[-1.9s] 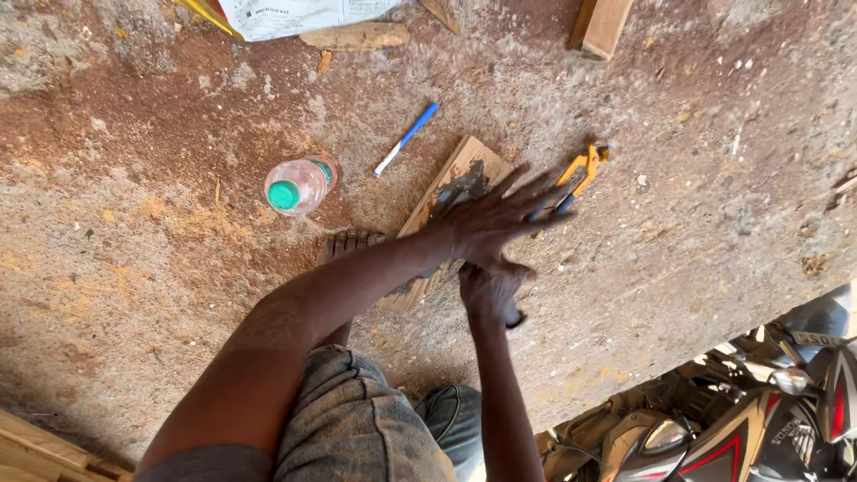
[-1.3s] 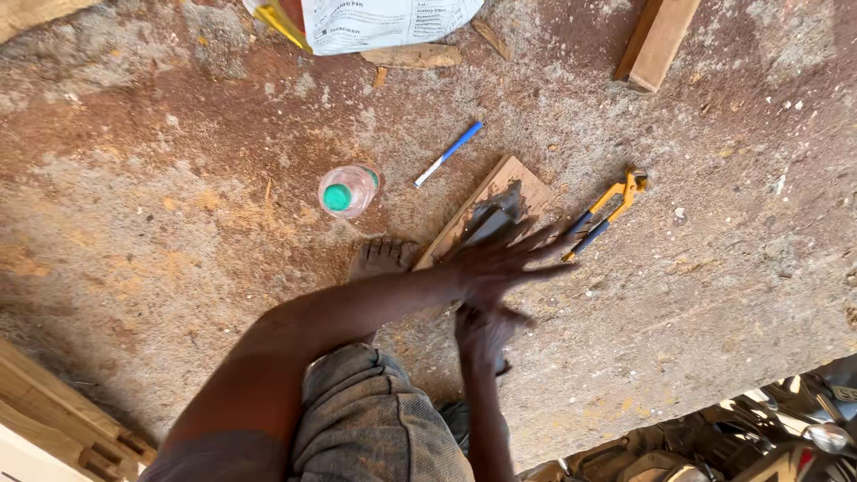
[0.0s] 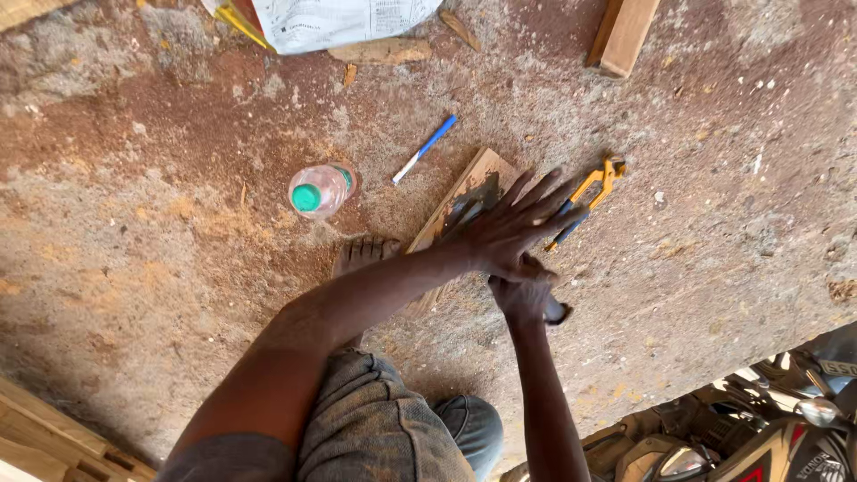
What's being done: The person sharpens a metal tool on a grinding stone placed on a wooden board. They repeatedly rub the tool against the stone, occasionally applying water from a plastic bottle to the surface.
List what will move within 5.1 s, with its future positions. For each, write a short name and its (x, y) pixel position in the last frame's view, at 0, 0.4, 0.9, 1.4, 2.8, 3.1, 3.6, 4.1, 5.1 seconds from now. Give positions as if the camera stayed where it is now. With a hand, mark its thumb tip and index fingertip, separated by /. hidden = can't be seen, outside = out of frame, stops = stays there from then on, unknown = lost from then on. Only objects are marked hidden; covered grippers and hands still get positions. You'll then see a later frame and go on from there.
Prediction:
metal chisel with dark handle: (525, 274) (527, 273) (497, 314) (461, 340) (460, 344) (463, 348) (458, 298) (459, 287) (425, 328)
grey sharpening stone: (462, 221) (462, 221) (466, 232) (462, 233) (452, 243) (453, 244) (450, 246) (455, 236) (457, 233)
plastic water bottle with green cap: (320, 190) (320, 190) (320, 190) (320, 190) (320, 190) (320, 190) (320, 190) (320, 190) (394, 268)
left hand: (554, 299)/(584, 208) (555, 295)/(590, 208) (497, 264)/(496, 186) (473, 244)/(472, 174) (440, 266)/(442, 201) (440, 264)/(451, 206) (442, 284)/(452, 223) (409, 283)/(444, 223) (365, 285)/(375, 225)
right hand: (492, 246)/(502, 256) (496, 254)/(503, 258) (534, 278)/(507, 311) (490, 308)/(461, 331) (471, 330)/(440, 342) (479, 335)/(444, 346) (425, 287)/(464, 254) (423, 275)/(464, 242) (407, 335)/(445, 299)

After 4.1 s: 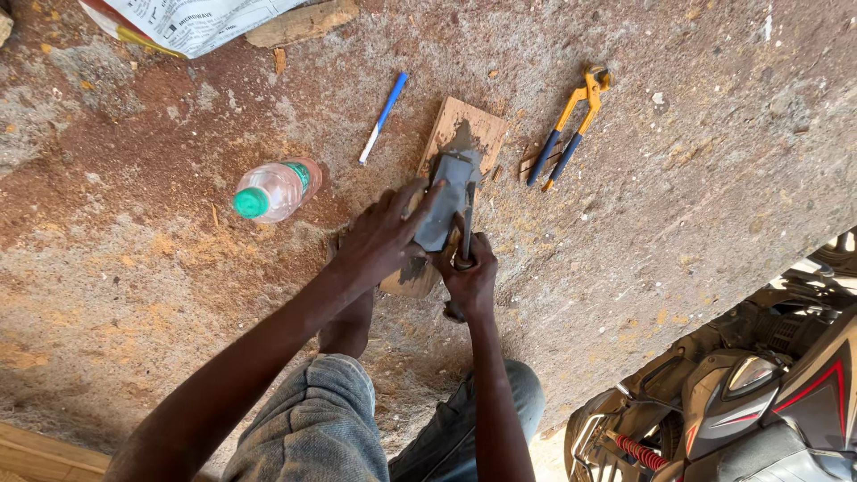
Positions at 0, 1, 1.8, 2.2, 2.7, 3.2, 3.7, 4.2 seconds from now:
metal chisel with dark handle: (463, 252) (437, 302) (422, 297) stops
plastic water bottle with green cap: (277, 189) (385, 250) (367, 291) (365, 290) (368, 292) (372, 288) stops
left hand: (411, 261)/(427, 190) (365, 274)/(360, 211) (405, 276)/(368, 265) (409, 271)/(374, 285) (413, 268)/(394, 274) (416, 263)/(395, 277) (421, 261)/(401, 271) (418, 258)/(413, 268)
right hand: (423, 249)/(457, 204) (420, 313)/(450, 268) (408, 309)/(438, 263) stops

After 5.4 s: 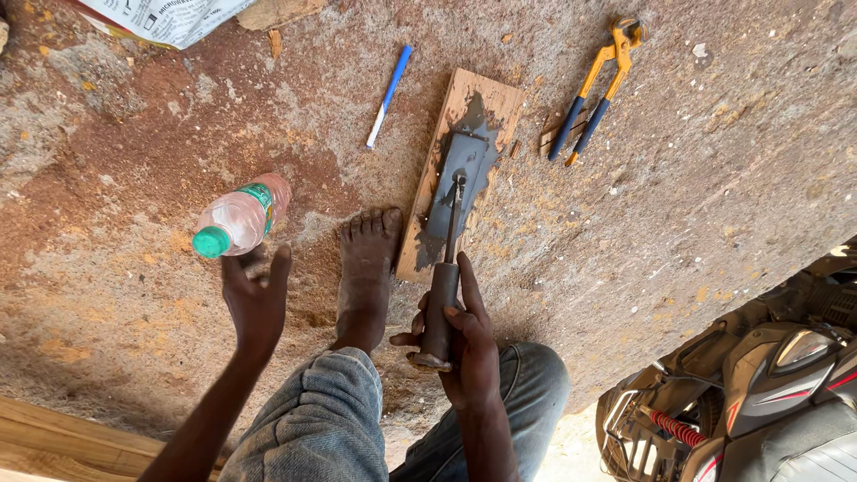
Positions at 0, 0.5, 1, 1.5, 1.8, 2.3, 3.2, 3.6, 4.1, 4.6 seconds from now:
metal chisel with dark handle: (446, 272) (442, 273) (457, 275) (468, 229) (468, 225) (461, 252) (444, 274) (444, 275) (430, 304) (439, 276)
left hand: (294, 238)/(260, 225) (470, 306)/(467, 298) (492, 288)/(476, 281) (524, 256)/(529, 249) (541, 266)/(521, 268) (515, 269)/(500, 263) (486, 308)/(456, 297) (483, 309)/(452, 300) (476, 326)/(459, 319) (484, 310)/(466, 303)
right hand: (451, 311)/(461, 255) (450, 292)/(428, 291) (469, 280)/(451, 286) (459, 205)/(439, 212) (472, 213)/(452, 221) (475, 248)/(457, 252) (451, 297)/(430, 299) (453, 297)/(429, 296) (448, 312)/(421, 310) (455, 297)/(423, 305)

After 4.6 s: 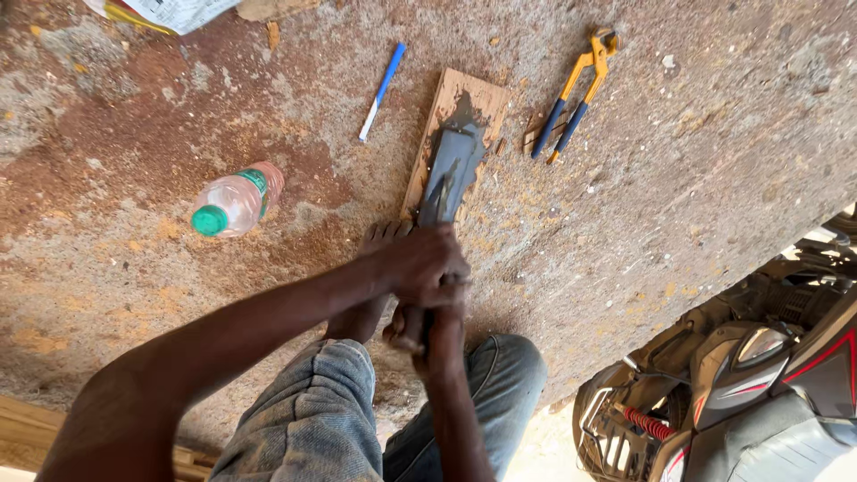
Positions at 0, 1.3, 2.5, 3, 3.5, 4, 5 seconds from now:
metal chisel with dark handle: (426, 268) (442, 241) (440, 242) (439, 250) (423, 303) (428, 280) (436, 276)
left hand: (469, 299)/(452, 294) (478, 281)/(450, 275) (474, 282)/(454, 267) (481, 284)/(452, 277) (472, 311)/(443, 298) (476, 303)/(448, 291) (479, 305)/(446, 290)
right hand: (441, 289)/(409, 296) (442, 267)/(420, 282) (441, 260)/(417, 286) (442, 270)/(423, 280) (446, 303)/(425, 296) (449, 289)/(415, 300) (438, 286)/(423, 304)

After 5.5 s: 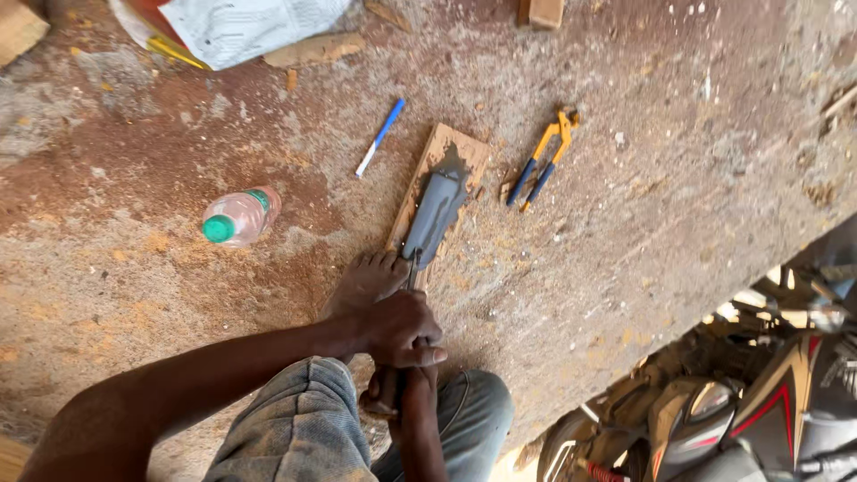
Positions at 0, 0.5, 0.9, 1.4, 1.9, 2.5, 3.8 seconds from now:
metal chisel with dark handle: (402, 335) (421, 295) (425, 280) (428, 278) (412, 317) (419, 291) (412, 283)
left hand: (447, 350)/(414, 337) (457, 326)/(425, 315) (467, 313)/(434, 302) (465, 311)/(431, 297) (457, 330)/(423, 316) (461, 321)/(427, 307) (453, 319)/(420, 306)
right hand: (421, 333)/(401, 338) (426, 313)/(400, 326) (431, 304)/(411, 326) (433, 300)/(411, 308) (428, 309)/(406, 318) (427, 312)/(407, 320) (416, 310)/(397, 308)

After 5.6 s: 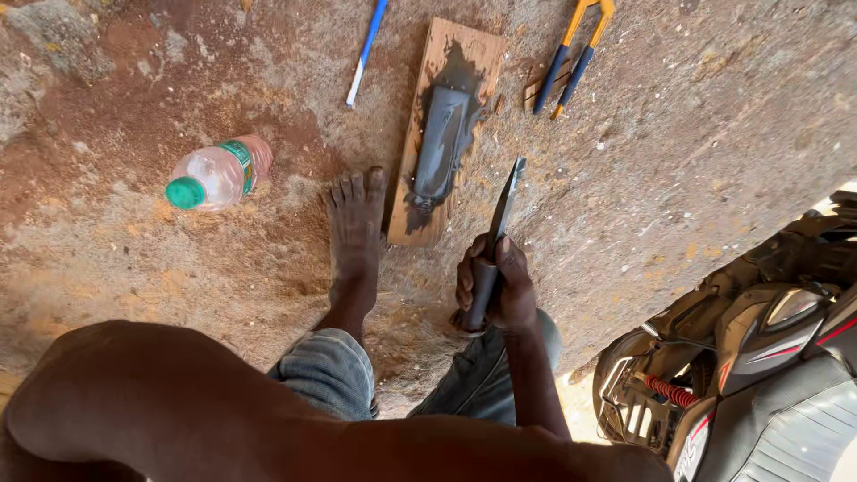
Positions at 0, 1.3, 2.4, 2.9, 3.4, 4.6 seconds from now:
metal chisel with dark handle: (491, 250) (532, 193) (517, 142) (522, 139) (529, 136) (510, 177)
grey sharpening stone: (441, 143) (441, 147) (446, 131) (432, 115) stops
left hand: outside (446, 142)/(431, 87) (501, 163)/(466, 84) (567, 163)/(562, 65) (560, 158)/(557, 59) (554, 195)/(570, 94)
right hand: (507, 239)/(474, 251) (533, 177)/(515, 197) (506, 146)/(497, 118) (500, 153)/(512, 135) (510, 151)/(508, 144) (495, 187)/(497, 190)

